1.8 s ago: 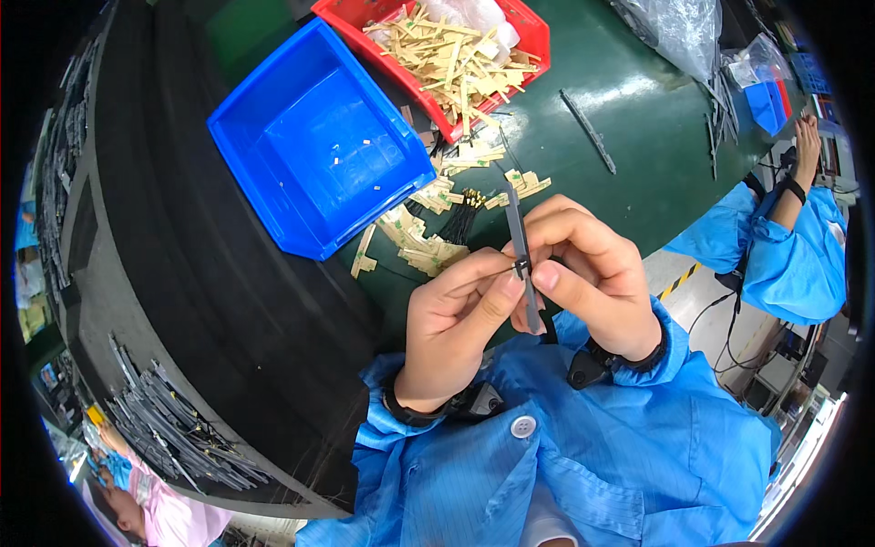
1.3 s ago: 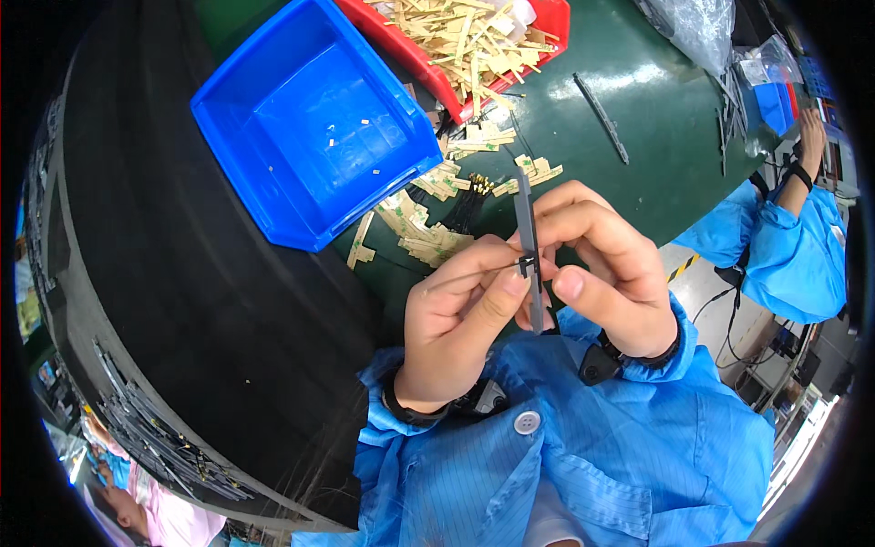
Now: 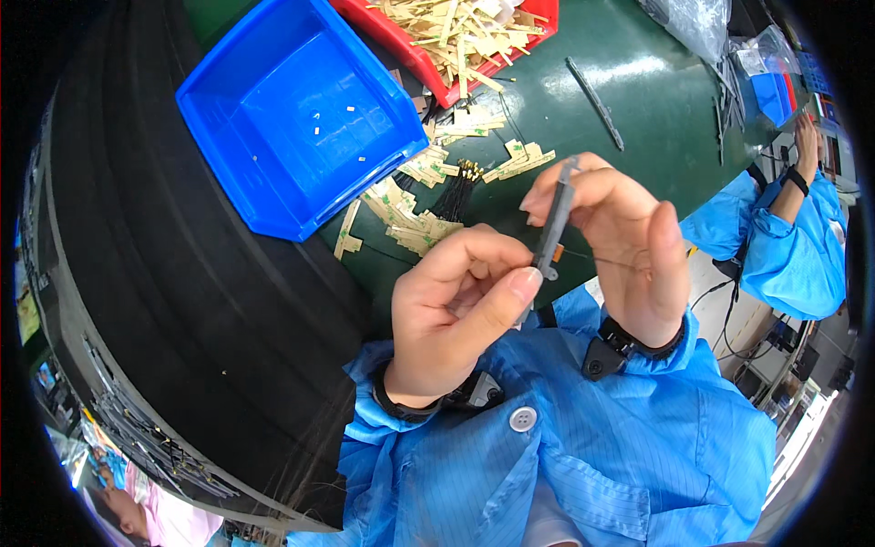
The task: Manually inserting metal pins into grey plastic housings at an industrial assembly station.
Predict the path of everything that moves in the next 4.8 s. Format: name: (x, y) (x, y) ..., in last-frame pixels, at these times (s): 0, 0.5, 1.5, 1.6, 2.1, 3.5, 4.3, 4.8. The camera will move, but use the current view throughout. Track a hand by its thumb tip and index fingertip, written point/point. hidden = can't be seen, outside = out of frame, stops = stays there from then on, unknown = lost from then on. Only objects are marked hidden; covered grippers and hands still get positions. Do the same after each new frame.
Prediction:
grey plastic housing with thin wire: (550, 242) (566, 233) (540, 249) (540, 250) (548, 239) (531, 249) (527, 239) (527, 249)
left hand: (527, 283)/(528, 263) (544, 271)/(542, 242) (531, 285)/(530, 253) (532, 284)/(531, 253) (542, 279)/(543, 253) (531, 289)/(528, 263) (524, 259)/(516, 243) (522, 266)/(521, 258)
right hand: (597, 232)/(560, 206) (583, 250)/(576, 235) (559, 270)/(557, 251) (560, 270)/(558, 251) (567, 261)/(564, 246) (551, 257)/(550, 245) (555, 260)/(560, 251) (557, 277)/(553, 271)

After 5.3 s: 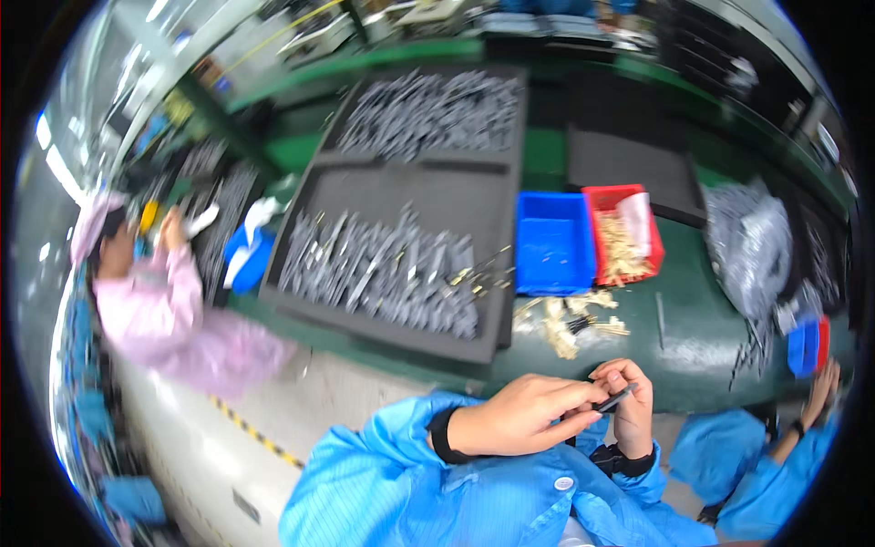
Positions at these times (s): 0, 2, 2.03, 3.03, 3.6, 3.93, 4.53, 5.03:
large bunch of grey plastic housings: hidden (320, 253) (320, 253) (349, 245) (348, 255) (347, 261) (344, 281) (329, 265)
left hand: (587, 414)/(600, 394) (339, 290)/(296, 258) (339, 289)/(298, 255) (354, 259)/(346, 222) (361, 248)/(363, 218) (341, 274)/(342, 243) (339, 240)/(338, 215) (333, 305)/(325, 251)
right hand: (606, 374)/(600, 377) (528, 397)/(543, 416) (520, 398)/(537, 416) (523, 385)/(528, 405) (519, 387)/(524, 405) (520, 388)/(524, 406) (521, 385)/(526, 405) (509, 392)/(516, 408)

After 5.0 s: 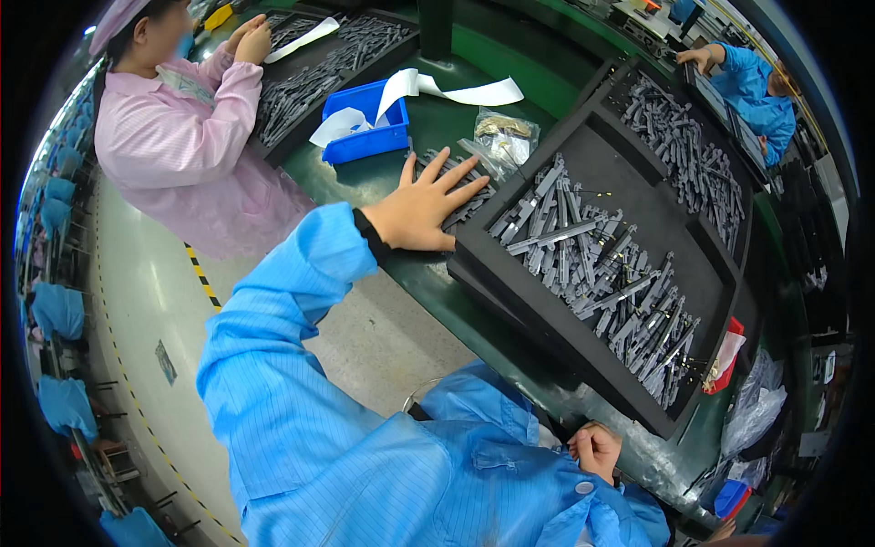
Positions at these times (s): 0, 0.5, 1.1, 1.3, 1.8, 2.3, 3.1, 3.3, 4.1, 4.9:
large bunch of grey plastic housings: (462, 189) hidden hidden hidden hidden hidden (408, 32) (383, 31) (685, 443) (699, 419)
left hand: (454, 242)/(485, 179) (443, 205)/(466, 172) (482, 121)/(488, 112) (444, 114)/(439, 107) (501, 73)/(492, 71) (501, 104)/(495, 102) outside/(418, 4) outside (721, 425)/(715, 433) (722, 410)/(719, 376)
right hand: (581, 429)/(574, 444) (568, 430)/(566, 439) (552, 436)/(553, 437) (552, 439)/(556, 441) (559, 439)/(563, 442) (564, 430)/(561, 433) (564, 428)/(565, 430) (563, 427)/(562, 429) (651, 470)/(648, 450) (699, 460)/(707, 444)

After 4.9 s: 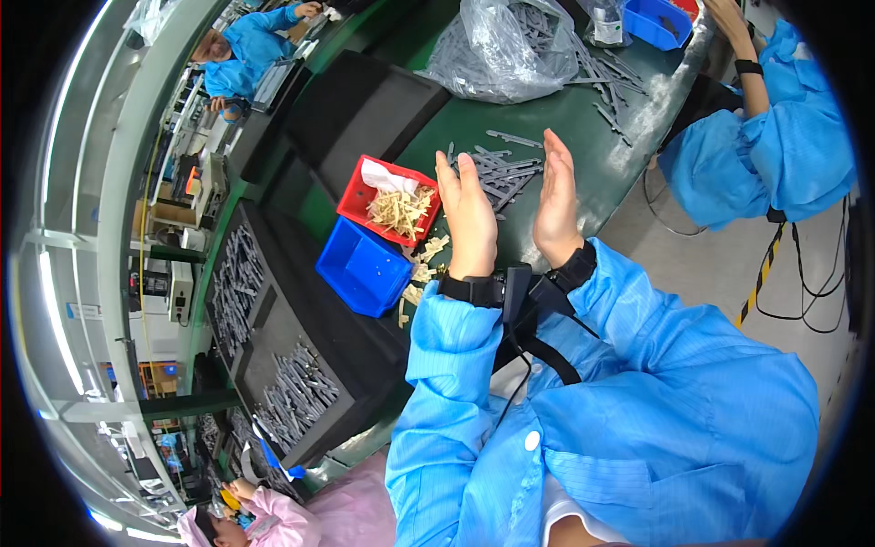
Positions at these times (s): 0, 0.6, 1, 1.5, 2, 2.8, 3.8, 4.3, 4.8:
left hand: (462, 158)/(439, 155) (548, 313)/(533, 256) (543, 324)/(525, 283) (537, 432)/(533, 371) (507, 495)/(477, 488) (465, 540)/(433, 533) (449, 461)/(412, 450) (454, 489)/(412, 473) outside
right hand: (557, 154)/(546, 131) (649, 247)/(613, 222) (549, 274)/(527, 235) (487, 461)/(422, 386) outside (462, 511)/(454, 520) (579, 517)/(555, 518) (644, 473)/(619, 507) (669, 451)/(661, 500)

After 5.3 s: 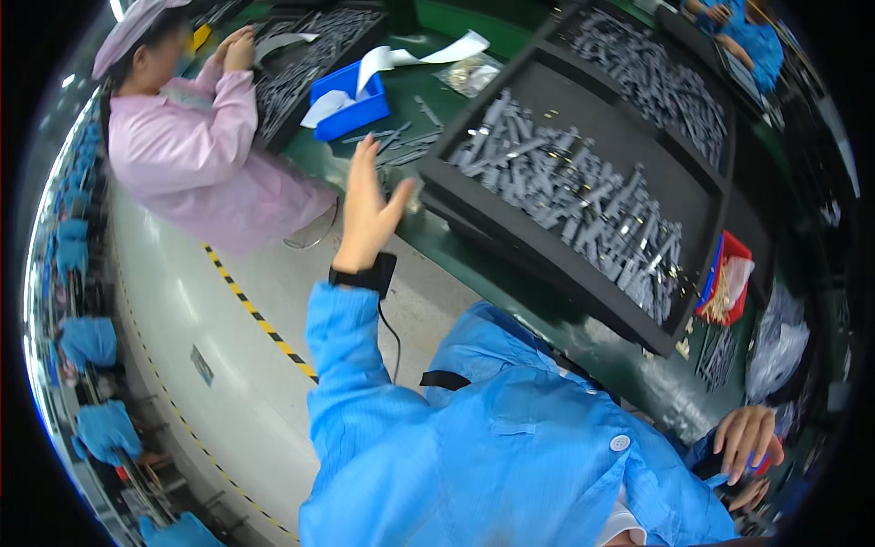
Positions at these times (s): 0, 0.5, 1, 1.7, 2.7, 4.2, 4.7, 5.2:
small bunch of grey plastic housings: (402, 145) (427, 142) (419, 136) (378, 133) (375, 150) (404, 147) stops
left hand: (402, 185)/(371, 147) (434, 175)/(430, 125) (437, 161)/(443, 118) (437, 138)/(443, 122) (391, 177)/(356, 139) (403, 159)/(383, 135) (406, 157)/(388, 139) (406, 162)/(389, 157)
right hand: (774, 451)/(748, 461) (785, 413)/(757, 414) (766, 420)/(737, 418) (766, 426)/(742, 421) (764, 403)/(735, 398) (753, 406)/(728, 400) stops

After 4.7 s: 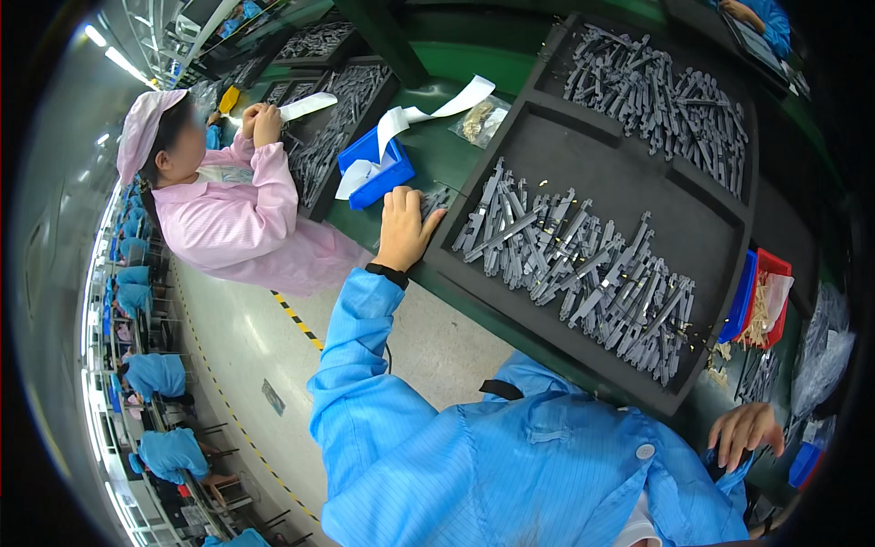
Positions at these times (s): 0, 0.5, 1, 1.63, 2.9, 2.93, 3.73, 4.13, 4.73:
small bunch of grey plastic housings: (432, 204) (435, 206) (426, 196) (421, 218) (422, 215) (422, 215) (415, 203) (430, 203) (374, 198)
left hand: (439, 210)/(420, 195) (441, 215)/(424, 212) (430, 203)/(416, 208) (418, 225)/(407, 222) (425, 222)/(408, 221) (424, 220)/(407, 220) (415, 210)/(406, 214) (436, 210)/(416, 212) (383, 198)/(388, 213)

